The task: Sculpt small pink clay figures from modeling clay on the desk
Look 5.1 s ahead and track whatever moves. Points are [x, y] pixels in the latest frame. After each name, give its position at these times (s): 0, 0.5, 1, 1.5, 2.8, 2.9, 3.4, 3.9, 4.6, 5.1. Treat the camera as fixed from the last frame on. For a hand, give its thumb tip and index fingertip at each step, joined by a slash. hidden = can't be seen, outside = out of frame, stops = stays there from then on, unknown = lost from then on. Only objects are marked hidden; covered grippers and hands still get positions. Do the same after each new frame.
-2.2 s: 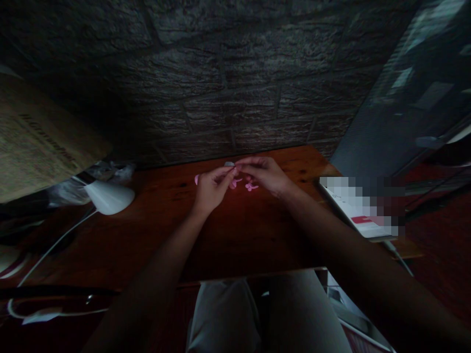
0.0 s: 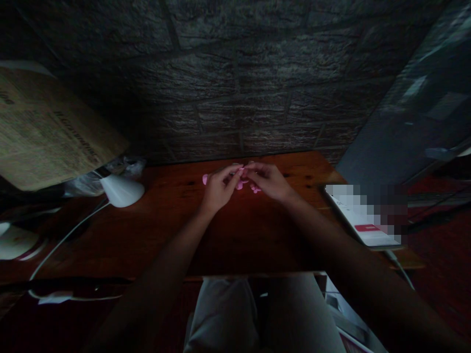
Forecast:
left hand: [241, 172]/[244, 167] [237, 170]/[241, 170] [204, 174]/[209, 175] [212, 176]/[215, 175] [253, 181]/[252, 163] [248, 177]/[247, 161] [246, 177]/[246, 166] [239, 170]/[242, 161] [242, 172]/[249, 164] [244, 173]/[247, 168]
right hand: [240, 169]/[240, 175] [240, 172]/[241, 176] [244, 161]/[242, 162] [239, 169]/[239, 168] [241, 165]/[241, 164] [239, 165]/[237, 164] [244, 157]/[242, 170] [239, 167]/[239, 166] [241, 169]/[242, 165] [242, 170]/[243, 164]

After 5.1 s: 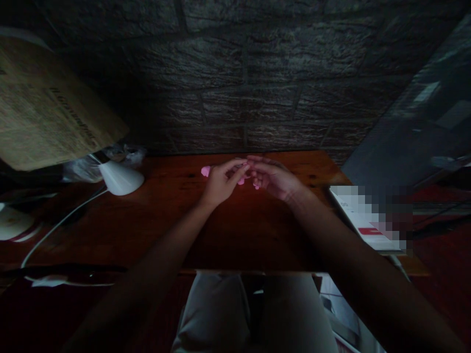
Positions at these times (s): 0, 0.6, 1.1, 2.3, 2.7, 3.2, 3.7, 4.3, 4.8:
left hand: [249, 170]/[251, 165] [244, 164]/[246, 167] [246, 165]/[247, 166] [205, 161]/[207, 160] [212, 168]/[213, 172] [215, 168]/[211, 158] [241, 164]/[246, 165] [242, 165]/[246, 164] [251, 174]/[253, 165]
right hand: [246, 167]/[248, 160] [245, 168]/[246, 162] [247, 166]/[248, 162] [242, 170]/[241, 173] [243, 169]/[243, 171] [241, 167]/[240, 173] [245, 160]/[245, 175] [243, 170]/[242, 167] [244, 164]/[245, 164]

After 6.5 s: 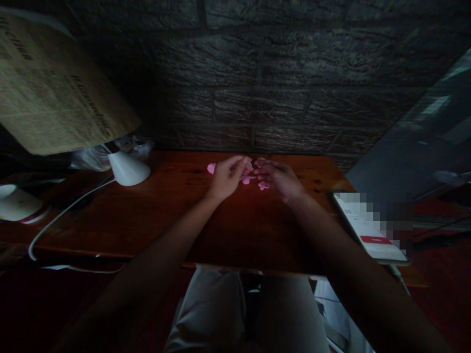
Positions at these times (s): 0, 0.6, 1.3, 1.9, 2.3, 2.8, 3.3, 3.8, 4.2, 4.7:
small pink clay piece: [249, 163] [257, 169] [254, 163] [251, 166] [251, 166] [251, 166] [251, 159] [255, 164] stops
left hand: [250, 158]/[251, 163] [259, 167]/[248, 178] [252, 164]/[255, 159] [253, 166]/[261, 157] [250, 166]/[261, 158] [250, 161]/[259, 155] [247, 155]/[254, 164] [255, 165]/[255, 164] stops

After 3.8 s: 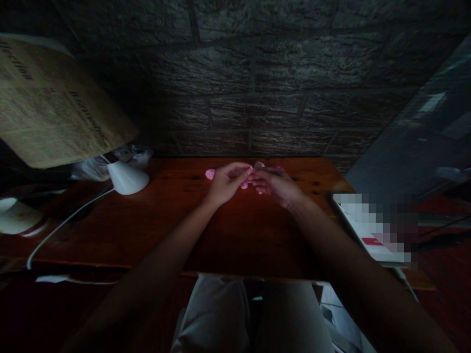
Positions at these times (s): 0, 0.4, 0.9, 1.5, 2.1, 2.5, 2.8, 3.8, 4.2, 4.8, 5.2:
left hand: [252, 170]/[252, 168] [250, 172]/[252, 168] [251, 172]/[254, 167] [254, 175]/[255, 168] [254, 176]/[255, 170] [254, 178]/[258, 168] [254, 175]/[253, 170] [256, 178]/[256, 171] [255, 177]/[256, 168] [253, 173]/[253, 166] [252, 172]/[253, 166]
right hand: [246, 168]/[249, 175] [246, 168]/[249, 174] [248, 167]/[253, 171] [248, 167]/[253, 171] [247, 171]/[251, 173] [247, 172]/[250, 175] [249, 166]/[255, 172] [248, 172]/[253, 173] [248, 172]/[254, 172] [250, 167]/[259, 171] [250, 168]/[255, 170]

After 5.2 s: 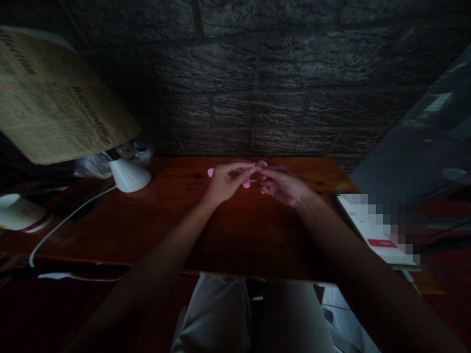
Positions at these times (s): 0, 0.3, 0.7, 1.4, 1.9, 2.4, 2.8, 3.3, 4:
right hand: [254, 166]/[259, 168] [255, 164]/[260, 170] [255, 165]/[259, 172] [255, 163]/[262, 173] [252, 168]/[257, 173] [251, 166]/[255, 175] [250, 172]/[252, 175] [253, 163]/[259, 176] [249, 169]/[251, 177]

